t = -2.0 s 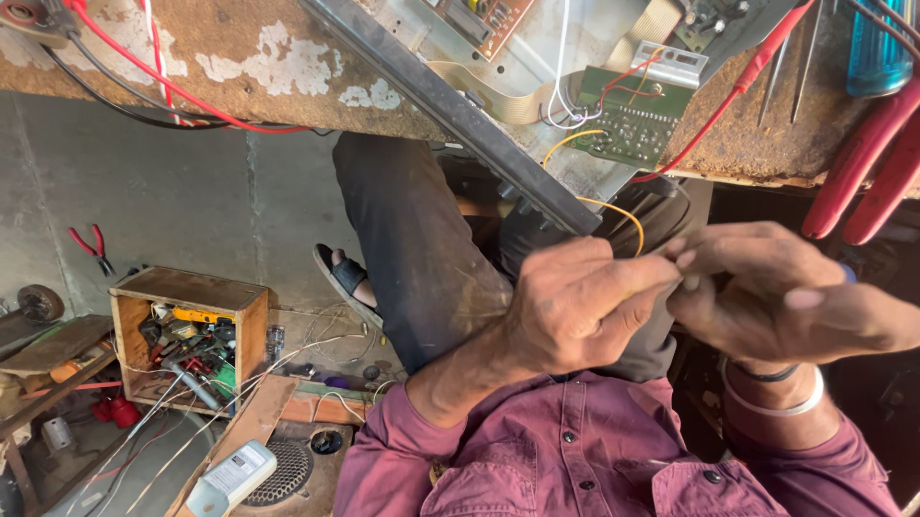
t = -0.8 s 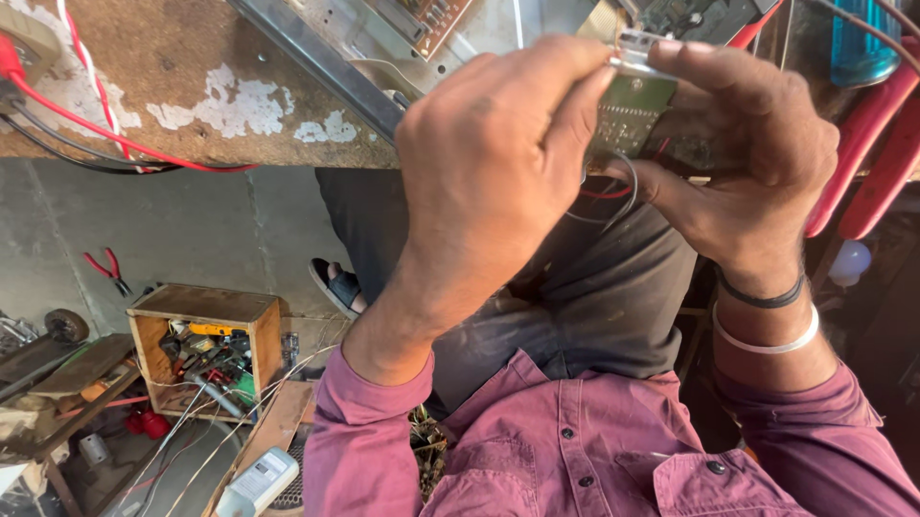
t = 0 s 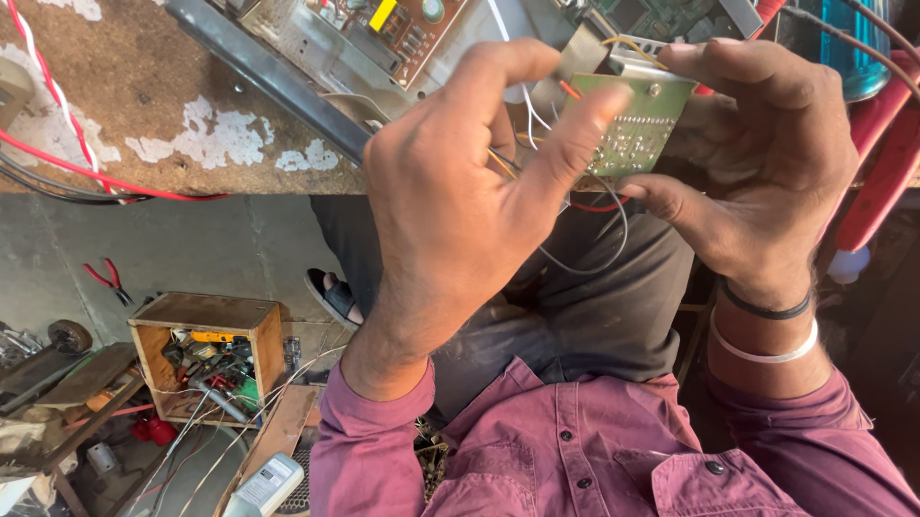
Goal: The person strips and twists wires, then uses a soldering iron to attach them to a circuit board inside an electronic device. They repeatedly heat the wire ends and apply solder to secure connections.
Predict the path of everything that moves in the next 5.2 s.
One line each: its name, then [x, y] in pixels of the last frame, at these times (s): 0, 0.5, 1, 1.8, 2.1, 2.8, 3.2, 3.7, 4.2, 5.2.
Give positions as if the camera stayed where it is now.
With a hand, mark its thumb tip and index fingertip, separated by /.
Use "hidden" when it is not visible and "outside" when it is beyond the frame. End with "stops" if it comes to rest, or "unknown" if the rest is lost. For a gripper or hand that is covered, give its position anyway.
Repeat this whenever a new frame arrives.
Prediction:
small green circuit board with heatsink: [627, 122] [644, 112] [605, 147] [614, 96] [604, 110] [601, 176] stops
yellow and grey wire pair: [506, 165] [496, 172] [515, 89] [603, 223] [528, 195] [618, 417] [641, 381] [668, 375] [652, 375] [640, 357]
left hand: [594, 97]/[546, 73] [584, 128]/[575, 101] [555, 160]/[553, 148] [558, 90]/[552, 49] [481, 118]/[510, 73] [571, 447]/[572, 371] [653, 414]/[598, 398] [680, 405]/[629, 404] [640, 435]/[604, 408] [688, 405]/[669, 392]
right hand: [630, 186]/[733, 51] [666, 158]/[762, 72] [630, 220]/[675, 227] [659, 99]/[700, 50] [667, 118]/[697, 77] [620, 439]/[640, 448] [648, 436]/[687, 420] [668, 409]/[710, 391] [846, 397]/[869, 418] [707, 391]/[740, 412]

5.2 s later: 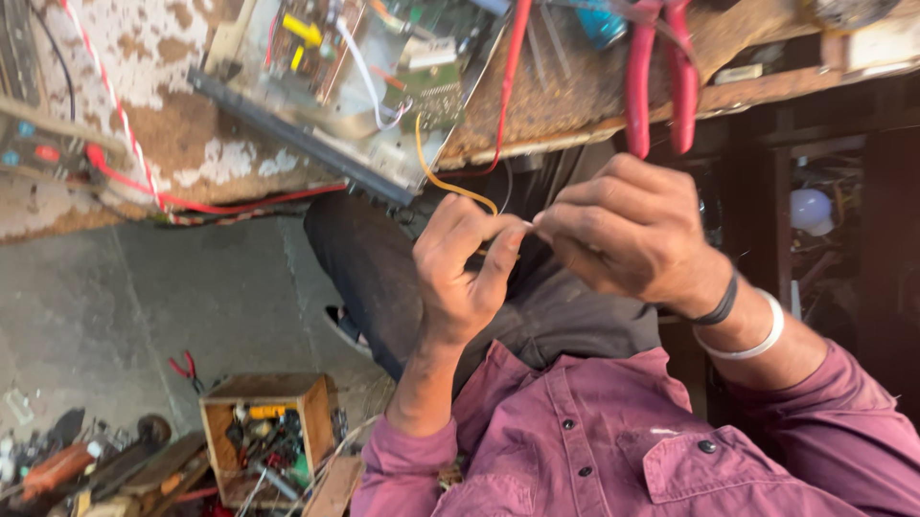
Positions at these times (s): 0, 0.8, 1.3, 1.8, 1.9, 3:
yellow and grey wire pair: [471, 194] [489, 187] [500, 191] [490, 182] [490, 179] [498, 192]
left hand: [520, 226]/[515, 228] [526, 231]/[521, 242] [519, 237]/[518, 254] [540, 235]/[534, 224] [530, 229]/[528, 224] [533, 254]/[531, 245]
right hand: [542, 221]/[546, 213] [566, 248]/[567, 221] [562, 254]/[562, 232] [566, 239]/[571, 224] [552, 249]/[551, 213] [574, 245]/[572, 241]

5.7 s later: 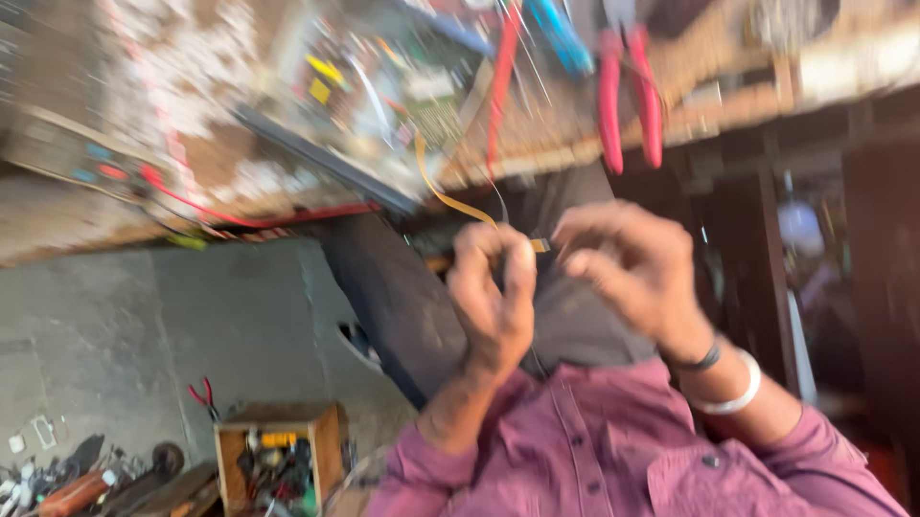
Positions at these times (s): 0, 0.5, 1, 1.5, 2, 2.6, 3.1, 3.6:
yellow and grey wire pair: [471, 211] [464, 192] [458, 192] [464, 199] stops
small red-handled wire cutter: hidden hidden hidden [667, 248] [544, 246] [548, 249] [562, 251] [550, 252]
left hand: [519, 249]/[512, 247] [508, 223]/[507, 222] [512, 215]/[515, 216] [516, 231]/[518, 234] [507, 241]/[507, 238] [508, 241]/[509, 238] [500, 236]/[503, 227] [510, 243]/[508, 235]

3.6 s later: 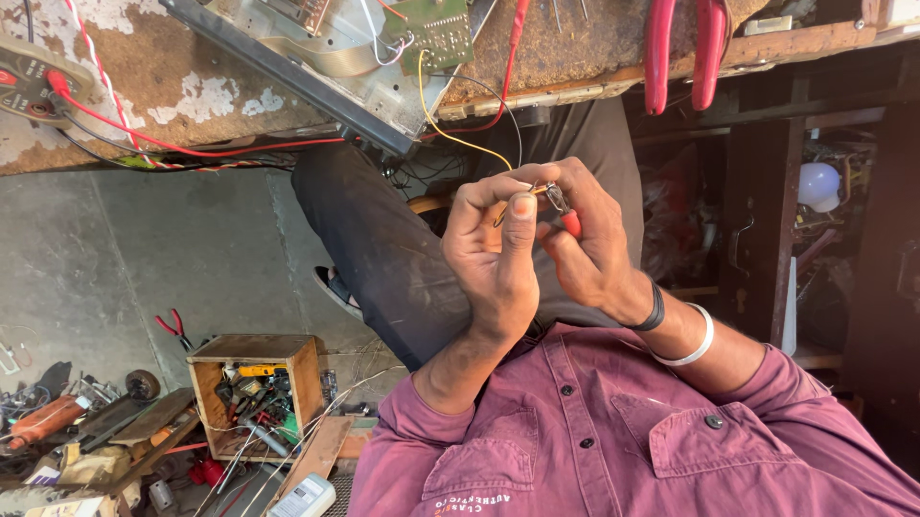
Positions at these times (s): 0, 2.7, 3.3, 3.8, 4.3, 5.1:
yellow and grey wire pair: [474, 146] [464, 157] [476, 158] [474, 167] stops
left hand: [523, 203]/[521, 193] [493, 205]/[482, 197] [528, 210]/[504, 206] [532, 207]/[510, 212] [535, 204]/[518, 209] [528, 205]/[511, 201]

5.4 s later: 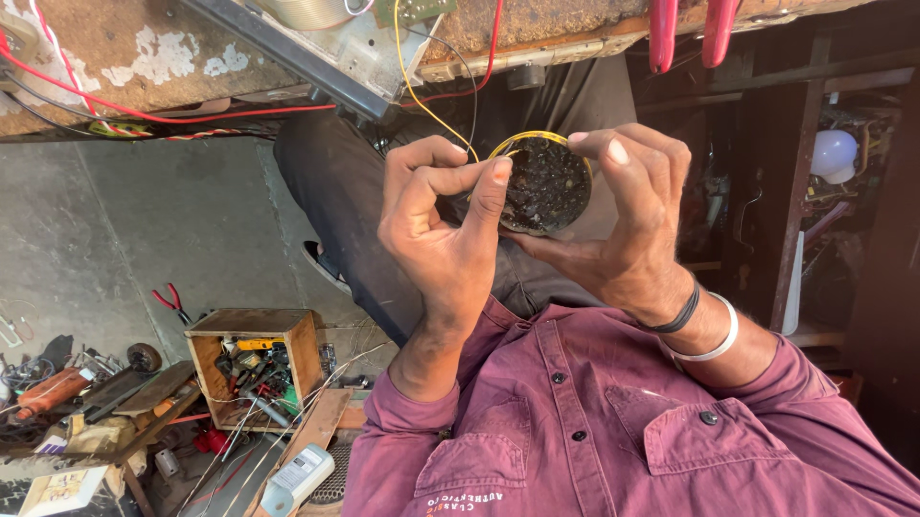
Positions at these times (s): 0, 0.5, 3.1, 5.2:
yellow and grey wire pair: [446, 125] [446, 124] outside [397, 40]
round yellow flux tin: [539, 182] [531, 191] hidden outside
open DVD player chassis: hidden hidden outside [425, 0]
left hand: [506, 166]/[490, 167] [502, 173]/[488, 170] outside outside
right hand: [516, 216]/[612, 148] [510, 227]/[594, 180] [558, 102]/[583, 43] outside

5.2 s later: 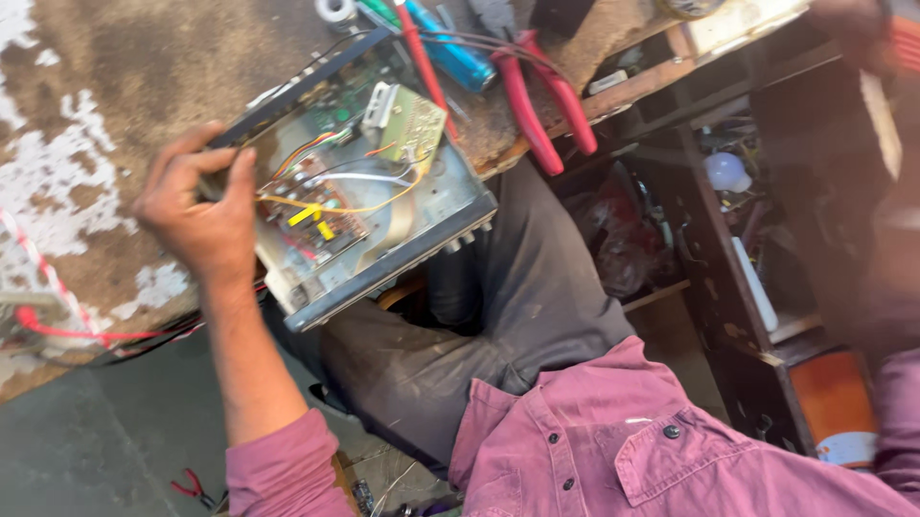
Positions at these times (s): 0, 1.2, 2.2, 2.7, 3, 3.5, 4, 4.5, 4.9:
yellow and grey wire pair: [345, 210] [333, 214] [337, 212] [362, 197] [346, 182] [343, 198] [337, 182] [341, 185] [351, 178]
red-handled soldering iron: [898, 40] outside [894, 39] [796, 61] [738, 75] [643, 97] [556, 99] [546, 102] [521, 94]
left hand: [247, 161]/[231, 159] [254, 157]/[231, 158] [247, 159]/[229, 157] [253, 152]/[231, 150] [221, 140]/[199, 139] [230, 141]/[210, 150] [212, 133]/[190, 136] [217, 140]/[201, 131] [226, 136]/[212, 135]
right hand: outside [830, 8]/[827, 21] [840, 40]/[833, 41] unknown

